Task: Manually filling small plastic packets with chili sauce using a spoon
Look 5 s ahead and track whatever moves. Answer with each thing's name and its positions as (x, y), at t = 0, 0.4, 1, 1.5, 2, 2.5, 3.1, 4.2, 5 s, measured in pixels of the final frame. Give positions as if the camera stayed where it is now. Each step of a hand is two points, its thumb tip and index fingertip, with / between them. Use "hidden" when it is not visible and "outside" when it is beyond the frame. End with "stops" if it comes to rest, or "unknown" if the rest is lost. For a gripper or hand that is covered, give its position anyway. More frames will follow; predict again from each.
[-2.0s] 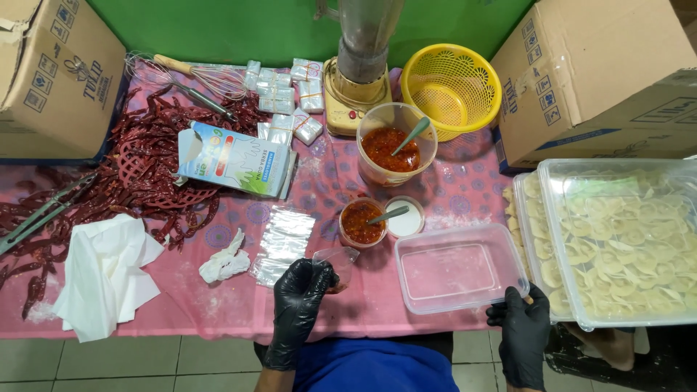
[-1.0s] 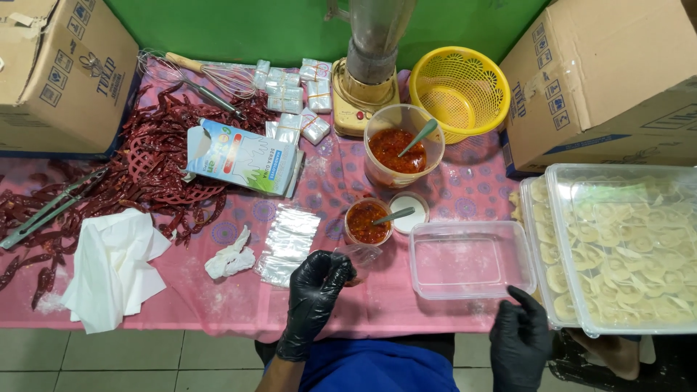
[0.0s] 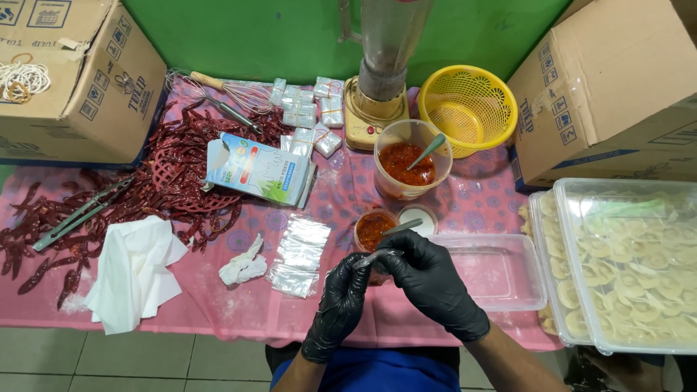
clear rectangular plastic container: (487, 272) (487, 272) (482, 272) (462, 255) (479, 246) (481, 246) (481, 235) stops
small plastic packet of chili sauce: (377, 268) (377, 271) (356, 269) (351, 268) (350, 267) (360, 269) (380, 267) (374, 252) (385, 237)
left hand: (366, 264)/(381, 259) (394, 288)/(377, 252) (352, 273)/(367, 270) (346, 271)/(359, 266) (346, 270)/(362, 267) (355, 270)/(372, 270) (377, 274)/(388, 277) (375, 249)/(371, 231) (376, 248)/(388, 244)
right hand: (383, 257)/(381, 243) (382, 261)/(379, 259) (419, 293)/(436, 274) (445, 321)/(447, 304) (504, 322)/(494, 300) (502, 314)/(499, 287) (398, 262)/(394, 247) (372, 244)/(372, 245) (390, 227)/(386, 212)

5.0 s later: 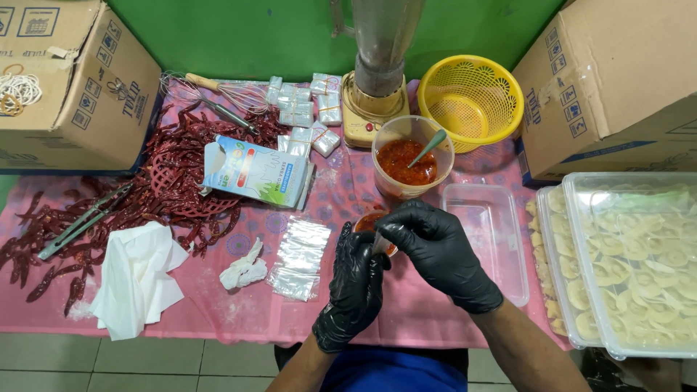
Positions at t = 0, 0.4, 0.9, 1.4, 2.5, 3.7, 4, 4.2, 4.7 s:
small plastic packet of chili sauce: (381, 244) (387, 236) (390, 251) (387, 258) (385, 230) (381, 247) (385, 246) (388, 252) (386, 255)
left hand: (372, 256)/(385, 251) (376, 260)/(387, 271) (377, 264)/(395, 243) (379, 269)/(391, 281) (387, 225)/(380, 207) (381, 249)/(380, 243) (377, 250)/(383, 261) (382, 249)/(384, 248) (370, 253)/(377, 261)
right hand: (386, 234)/(382, 218) (398, 240)/(395, 216) (396, 278)/(368, 249) (389, 256)/(389, 253) (375, 205)/(375, 209) (388, 238)/(380, 230) (408, 237)/(393, 224) (409, 249)/(390, 241) (418, 255)/(394, 247)

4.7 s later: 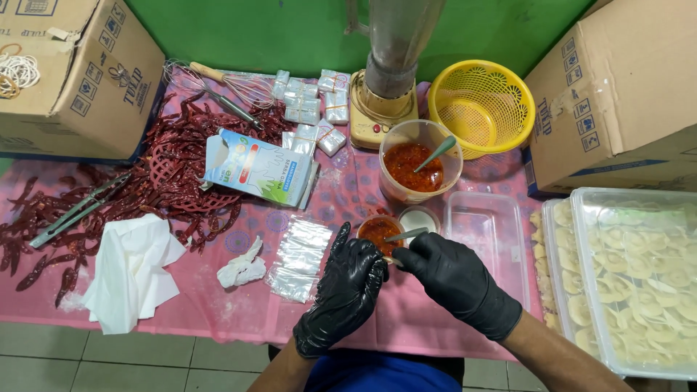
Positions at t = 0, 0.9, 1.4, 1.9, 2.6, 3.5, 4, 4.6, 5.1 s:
small plastic packet of chili sauce: (390, 261) (391, 288) (397, 285) (402, 260) (395, 228) (389, 238) (388, 276) stops
left hand: (375, 260)/(382, 267) (386, 271)/(383, 280) (386, 283)/(391, 293) (390, 268)/(394, 262) (387, 236)/(378, 231) (394, 250)/(388, 240) (385, 276)/(385, 270) (384, 270)/(383, 266) (381, 265)/(379, 258)
right hand: (421, 261)/(398, 252) (413, 294)/(395, 294) (424, 290)/(407, 295) (427, 254)/(412, 241) (392, 243)/(389, 248) (402, 241)/(401, 241) (398, 269)/(389, 255) (391, 272)/(395, 270) (391, 271)/(390, 253)

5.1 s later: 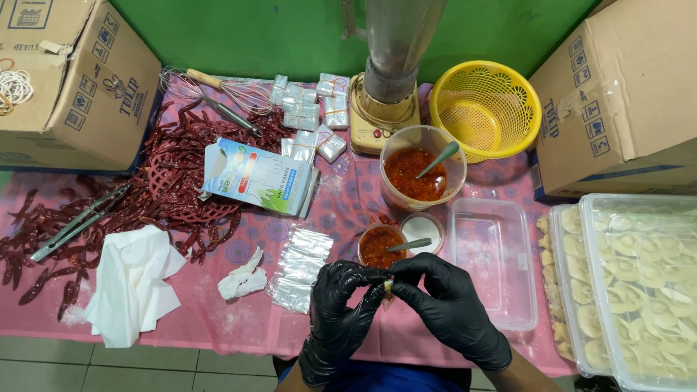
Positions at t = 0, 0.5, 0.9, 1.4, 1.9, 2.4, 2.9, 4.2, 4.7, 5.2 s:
small plastic packet of chili sauce: (389, 290) (382, 261) (385, 286) (382, 296) (386, 301) (395, 283) (391, 268) (493, 260) (487, 260) (487, 260)
empty clear plastic packet: hidden hidden hidden hidden hidden hidden hidden hidden (304, 247) (329, 263)
left hand: (383, 281)/(382, 274) (380, 263)/(378, 252) (390, 285)/(387, 278) (380, 289)/(380, 277) (393, 296)/(388, 290) (393, 283)/(392, 276) (398, 272)/(392, 267) (310, 255)/(301, 244) (295, 243)/(290, 245) (325, 251)/(325, 243)
right hand: (394, 286)/(393, 268) (396, 258)/(392, 254) (402, 283)/(394, 281) (398, 290)/(393, 289) (405, 291)/(399, 289) (403, 283)/(401, 259) (406, 261)/(403, 259) (511, 262)/(515, 249) (430, 296)/(426, 279) (352, 298)/(377, 245)

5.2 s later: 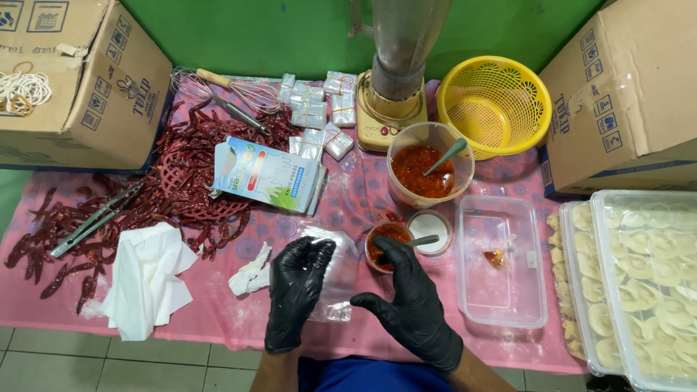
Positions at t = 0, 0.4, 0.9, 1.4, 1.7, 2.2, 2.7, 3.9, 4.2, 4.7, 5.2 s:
empty clear plastic packet: (335, 261) (367, 260) (386, 255) (439, 272) (411, 280) (389, 276) (383, 285) (391, 277) (392, 263) (384, 270) (387, 279)
empty clear plastic packet: (330, 296) (353, 295) (370, 293) (316, 269) (316, 268) hidden hidden hidden hidden hidden hidden
left hand: (331, 249)/(331, 242) (354, 258)/(354, 250) (360, 264)/(368, 254) (313, 254)/(302, 237) (325, 246)/(315, 228) (394, 256)/(387, 259) (384, 253)/(381, 256) (387, 279)/(388, 270) (386, 276)/(382, 280) (385, 273)/(378, 250) (384, 270)/(388, 262)
right hand: (358, 296)/(383, 243) (399, 283)/(400, 251) (405, 267)/(406, 257) (466, 257)/(456, 256) (426, 266)/(411, 268) (430, 275)/(405, 254) (404, 283)/(393, 278) (397, 265)/(397, 257) (395, 273)/(402, 255) (395, 281)/(395, 265) (396, 286)/(397, 267)

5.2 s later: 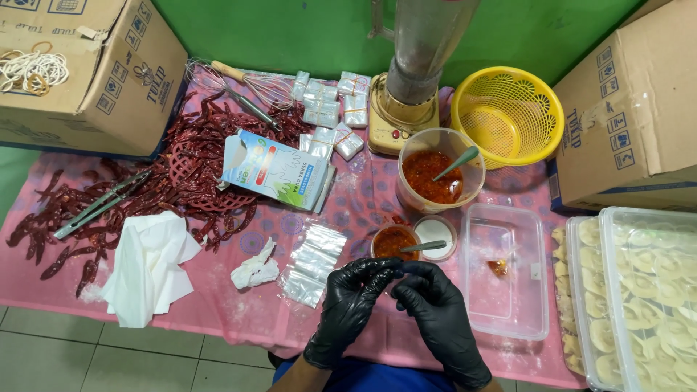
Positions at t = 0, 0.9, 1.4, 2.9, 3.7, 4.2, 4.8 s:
empty clear plastic packet: (392, 281) (393, 281) (391, 270) (386, 255) (392, 267) (396, 281) (397, 274)
left hand: (391, 272)/(395, 264) (384, 272)/(386, 264) (385, 281)/(366, 255) (382, 276)/(381, 272) (389, 278)/(386, 276) (393, 291)/(388, 275) (392, 279)/(390, 271)
right hand: (400, 289)/(402, 270) (405, 282)/(401, 276) (406, 267)/(406, 263) (399, 276)/(396, 269) (407, 268)/(403, 259) (407, 293)/(396, 278) (411, 279)/(404, 274)

